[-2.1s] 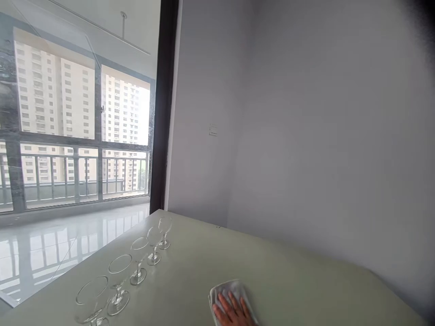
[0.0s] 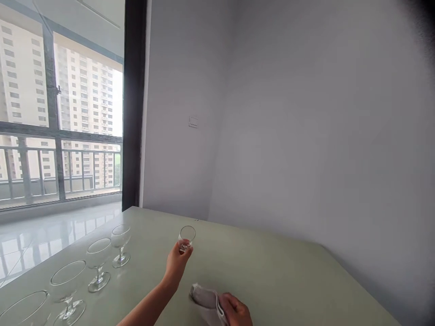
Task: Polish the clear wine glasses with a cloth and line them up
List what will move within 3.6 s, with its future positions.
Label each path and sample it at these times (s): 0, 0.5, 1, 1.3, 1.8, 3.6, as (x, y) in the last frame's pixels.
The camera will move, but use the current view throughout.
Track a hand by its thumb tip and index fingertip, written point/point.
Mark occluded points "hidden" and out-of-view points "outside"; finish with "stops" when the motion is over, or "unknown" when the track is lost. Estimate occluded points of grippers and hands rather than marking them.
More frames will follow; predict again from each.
white cloth: (207, 303) (220, 298) (234, 293) (219, 282) (219, 306) hidden
clear wine glass: (186, 238) (194, 266) (208, 284) (206, 281) (212, 295) (214, 302)
left hand: (191, 245)/(189, 244) (198, 275)/(196, 272) (200, 282)/(202, 274) (197, 283)/(202, 276) (200, 291)/(211, 279) (205, 306)/(205, 314)

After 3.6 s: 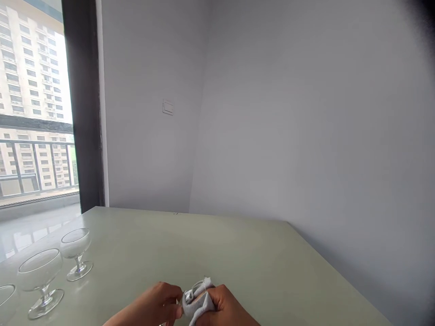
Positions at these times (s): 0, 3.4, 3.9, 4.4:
clear wine glass: (192, 297) (174, 262) (166, 261) (157, 256)
left hand: (184, 302)/(183, 310) (184, 271)/(179, 269) (178, 267)/(177, 262) (171, 262)/(165, 257)

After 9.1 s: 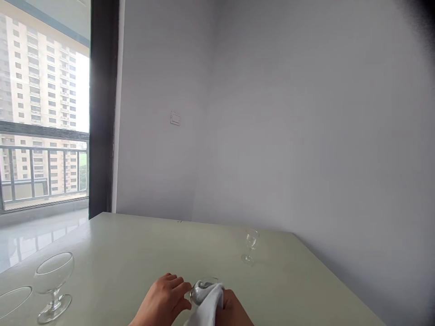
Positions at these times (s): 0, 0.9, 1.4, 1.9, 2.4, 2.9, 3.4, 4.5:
white cloth: (207, 305) (209, 303) (206, 307) (215, 309) (208, 283) (223, 276) (213, 293) (193, 306)
clear wine glass: (202, 291) (202, 287) (204, 285) (207, 313) (199, 277) (202, 277) (205, 277) (186, 263)
left hand: (185, 301)/(190, 301) (186, 292)/(197, 282) (187, 295)/(198, 281) (201, 319)/outside (197, 288)/(201, 295) unknown
right hand: (202, 311)/(203, 311) (206, 299)/(203, 305) (202, 297)/(199, 305) outside (206, 308)/(202, 287) (236, 267)/(220, 261) (223, 277)/(212, 292) (185, 312)/(186, 296)

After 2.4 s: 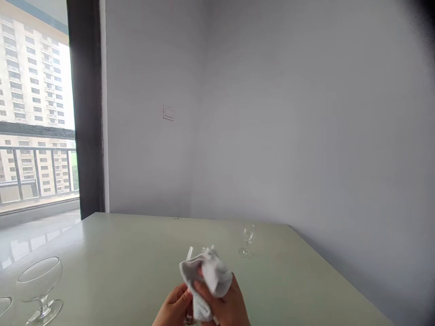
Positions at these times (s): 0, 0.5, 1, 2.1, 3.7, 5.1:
white cloth: (206, 279) (221, 272) (211, 289) (192, 302) outside outside
clear wine glass: (195, 276) (198, 276) (201, 276) (180, 263) (175, 265) (263, 240)
right hand: (203, 307)/(198, 285) (233, 264)/(217, 258) (221, 275)/(209, 290) (182, 312)/(183, 295) (190, 314)/(186, 307) (261, 245)/(262, 245)

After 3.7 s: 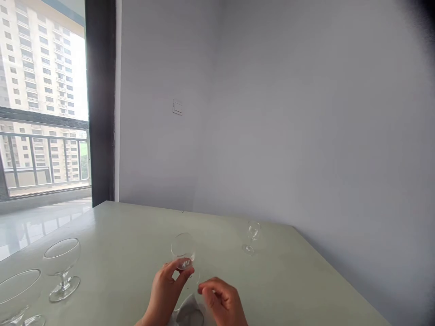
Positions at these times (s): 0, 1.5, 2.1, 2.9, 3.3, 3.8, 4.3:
white cloth: (190, 314) (190, 314) (190, 314) (190, 314) (208, 305) (228, 296) (205, 264)
clear wine glass: (184, 254) (266, 238) stops
clear wine glass: (63, 268) (63, 268) (63, 268) (128, 251) (160, 242) (187, 254) (193, 262)
left hand: (193, 269)/(191, 267) (193, 311)/(207, 297) (119, 250)/(104, 253) unknown
right hand: (197, 299)/(193, 292) (264, 243)/(265, 242) unknown

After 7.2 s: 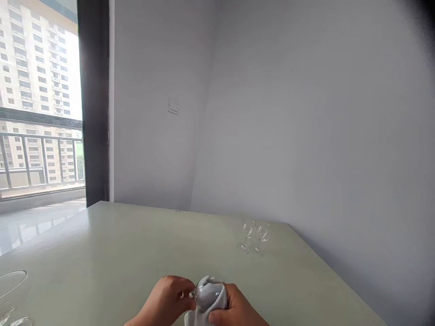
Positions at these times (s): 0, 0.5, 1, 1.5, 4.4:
white cloth: (207, 302) (209, 302) (218, 299) (218, 280) (210, 281)
clear wine glass: (205, 292) (206, 292) (207, 304) (191, 264) (207, 288)
left hand: (189, 303)/(191, 304) (195, 304)/(195, 299) (198, 305)/outside (193, 272)/(199, 266) outside/(216, 279)
right hand: (211, 319)/(210, 293) (210, 318)/(209, 293) (224, 314)/(223, 316) (226, 273)/(221, 259) (213, 297)/(201, 283)

